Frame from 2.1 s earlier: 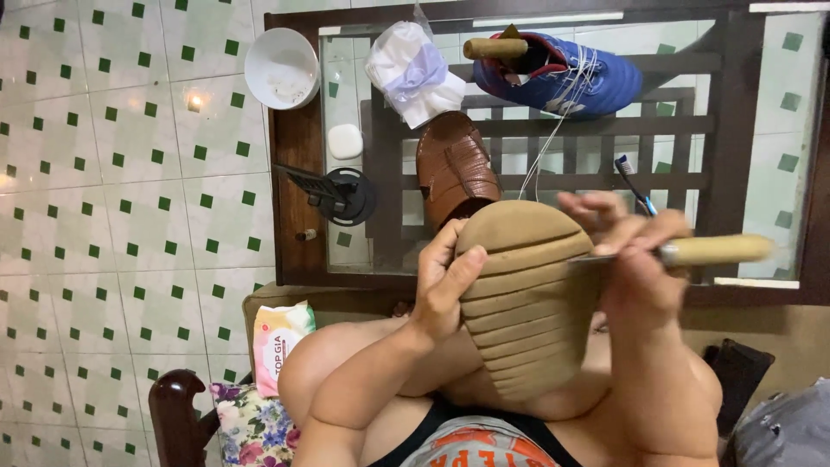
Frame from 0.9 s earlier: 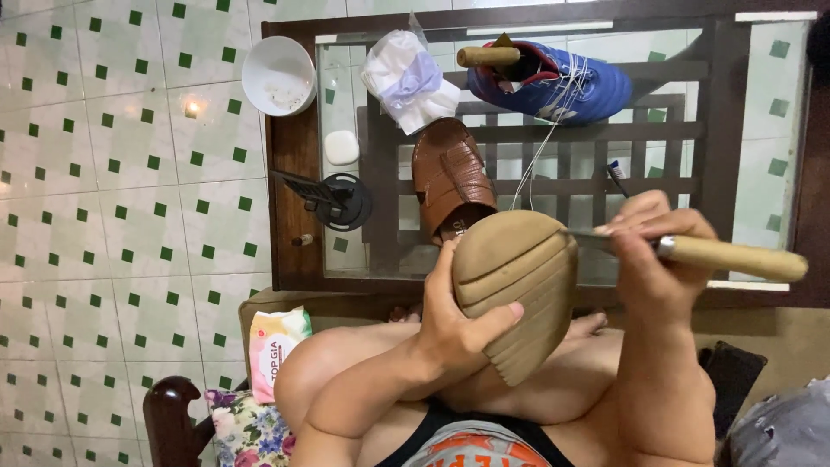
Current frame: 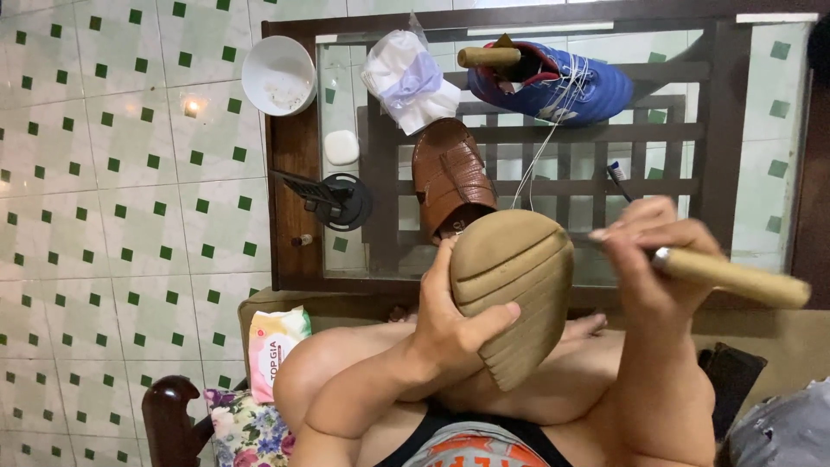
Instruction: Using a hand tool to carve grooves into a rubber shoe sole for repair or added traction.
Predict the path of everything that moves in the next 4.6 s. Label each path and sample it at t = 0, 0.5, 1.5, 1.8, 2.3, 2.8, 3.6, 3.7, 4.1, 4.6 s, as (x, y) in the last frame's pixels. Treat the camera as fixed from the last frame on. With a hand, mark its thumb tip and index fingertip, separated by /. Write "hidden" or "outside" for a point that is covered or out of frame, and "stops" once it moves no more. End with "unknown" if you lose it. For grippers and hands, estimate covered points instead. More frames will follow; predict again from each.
sandal with tan grooved rubber sole: (514, 291) (514, 276) (509, 284) (510, 267) (514, 265) (512, 288) (530, 408) (539, 444) outside outside
wooden-handled carving tool: (694, 266) (621, 333) (705, 280) (595, 337) (610, 319) (697, 249) outside outside outside outside
left hand: (513, 306)/(488, 245) (520, 305)/(495, 246) (509, 300)/(482, 244) (524, 299)/(497, 240) (526, 301)/(498, 242) (509, 315)/(481, 242) (530, 433)/(507, 347) outside/(516, 392) outside outside
right hand: (610, 233)/(632, 241) (547, 305)/(568, 305) (625, 238)/(649, 251) (518, 317)/(535, 316) (533, 304)/(548, 310) (630, 213)/(655, 226) (617, 454)/(638, 466) outside outside outside

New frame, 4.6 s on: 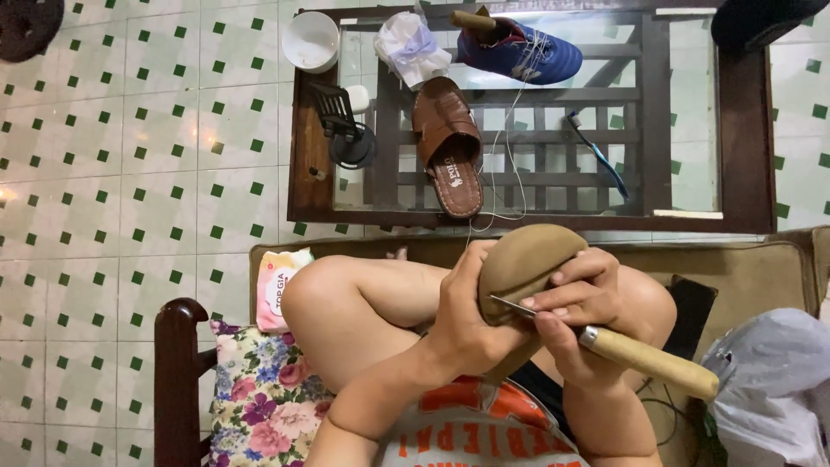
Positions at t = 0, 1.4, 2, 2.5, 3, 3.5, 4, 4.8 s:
sandal with tan grooved rubber sole: (527, 278) (528, 272) (528, 263) (529, 266) (536, 243) (514, 254) (519, 239) (519, 247)
wooden-handled carving tool: (610, 344) (669, 297) (638, 259) (647, 252) (605, 309) (700, 278) (588, 329) (611, 338)
left hand: (537, 316)/(511, 256) (529, 288)/(501, 232) (511, 239)/(490, 192) (528, 291)/(494, 206) (541, 288)/(500, 203) (513, 288)/(480, 211) (526, 280)/(480, 199) (520, 276)/(480, 195)
right hand: (548, 312)/(550, 322) (606, 272)/(616, 280) (609, 260)/(608, 264) (617, 244)/(621, 251) (548, 279)/(558, 288) (649, 239)/(666, 255) (523, 304)/(535, 305) (552, 310)/(562, 310)

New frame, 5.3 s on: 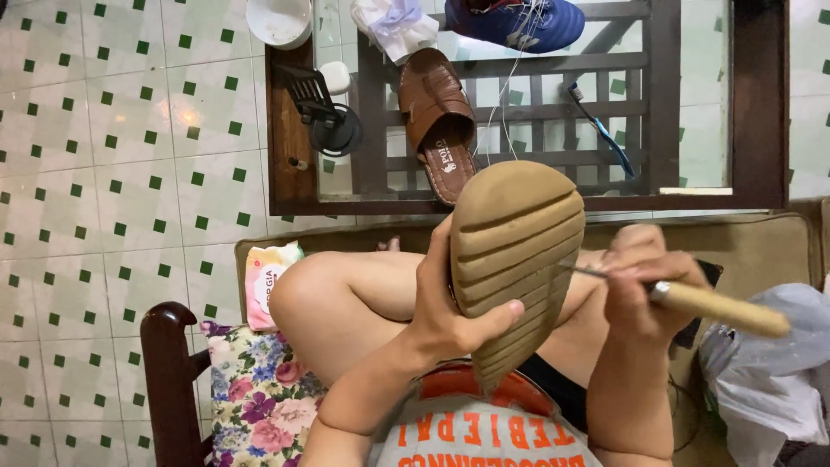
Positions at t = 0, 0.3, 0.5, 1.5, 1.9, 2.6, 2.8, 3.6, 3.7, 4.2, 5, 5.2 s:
sandal with tan grooved rubber sole: (516, 263) (516, 261) (517, 250) (515, 247) (525, 238) (538, 212) (537, 218) (504, 206) (494, 205) (505, 204) (516, 215) (529, 218)
wooden-handled carving tool: (677, 296) (675, 275) (637, 270) (694, 304) (654, 297) (605, 326) (644, 305) (621, 317) (654, 300) (616, 339) (680, 318) (602, 323)
left hand: (519, 303)/(471, 201) (519, 301)/(465, 200) (522, 273)/(465, 193) (516, 301)/(461, 209) (518, 281)/(481, 207) (552, 305)/(468, 198) (536, 298)/(465, 200) (515, 292)/(431, 199) (511, 291)/(423, 199) (522, 290)/(431, 200) (522, 296)/(445, 198) (535, 301)/(452, 209)
right hand: (612, 275)/(631, 284) (649, 273)/(654, 276) (609, 271)/(616, 274) (628, 266)/(649, 277) (613, 277)/(620, 286) (542, 295)/(553, 307) (588, 274)/(597, 284) (558, 286)/(558, 294) (594, 266)/(608, 277) (547, 299)/(556, 312) (616, 272)/(635, 284) (537, 282)/(541, 286)

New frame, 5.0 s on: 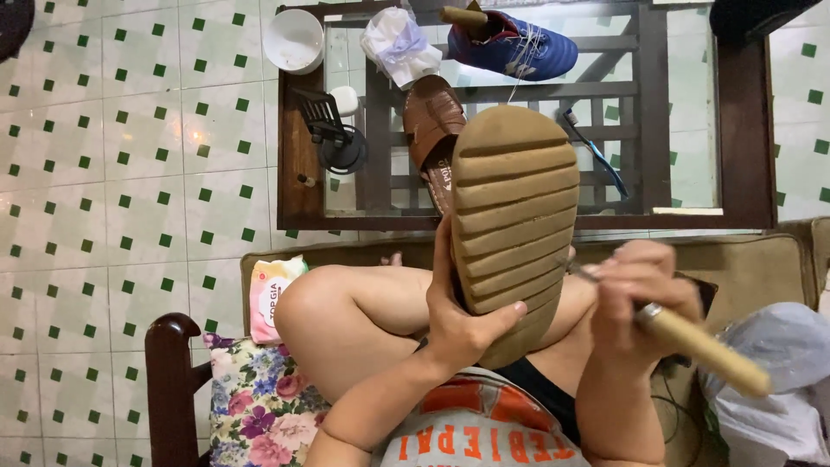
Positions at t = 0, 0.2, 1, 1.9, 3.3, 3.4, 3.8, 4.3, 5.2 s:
sandal with tan grooved rubber sole: (514, 227) (526, 230) (524, 234) (522, 244) (517, 257) (520, 260) (510, 263) (507, 262) (528, 308)
wooden-handled carving tool: (668, 324) (595, 327) (596, 320) (616, 290) (701, 287) (657, 295) (674, 245) (665, 250) (683, 212)
left hand: (520, 303)/(448, 211) (532, 308)/(454, 221) (538, 318)/(455, 230) (530, 320)/(455, 229) (517, 324)/(448, 235) (521, 325)/(454, 236) (511, 330)/(441, 242) (495, 330)/(448, 232) (498, 366)/(496, 270)
right hand: (608, 282)/(625, 292) (534, 289)/(538, 292) (531, 279)/(546, 294) (552, 255)/(567, 259) (630, 232)/(651, 247) (588, 244)/(611, 256) (610, 208)/(629, 219) (616, 217)/(628, 226) (633, 208)/(632, 207)

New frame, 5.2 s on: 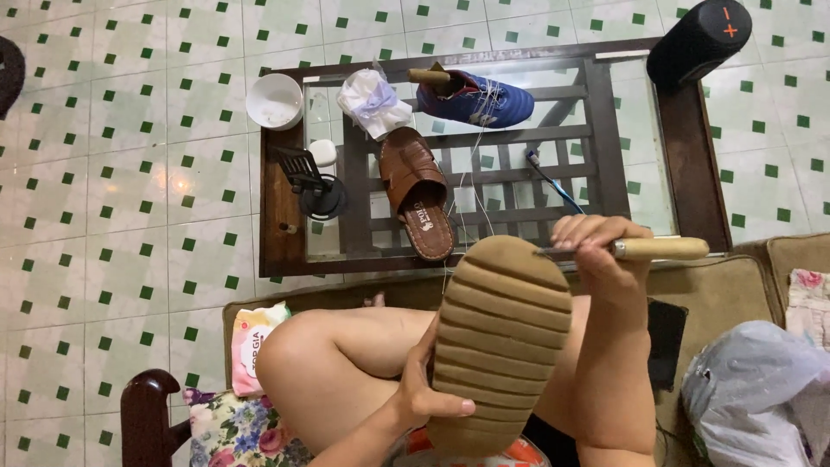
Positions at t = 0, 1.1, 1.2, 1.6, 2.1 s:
sandal with tan grooved rubber sole: (498, 344) (506, 338) (507, 328) (485, 315) (487, 325)
wooden-handled carving tool: (625, 248) (610, 302) (634, 327) (590, 324) (563, 297)
left hand: (472, 404)/(467, 308) (503, 361)/(491, 294) (507, 356)/(494, 293) (485, 326)/(458, 273) (484, 316)/(461, 286)
right hand: (582, 246)/(581, 244) (559, 294)/(570, 293) (569, 305)/(583, 307) (534, 318)/(545, 322) (528, 315)/(533, 301)

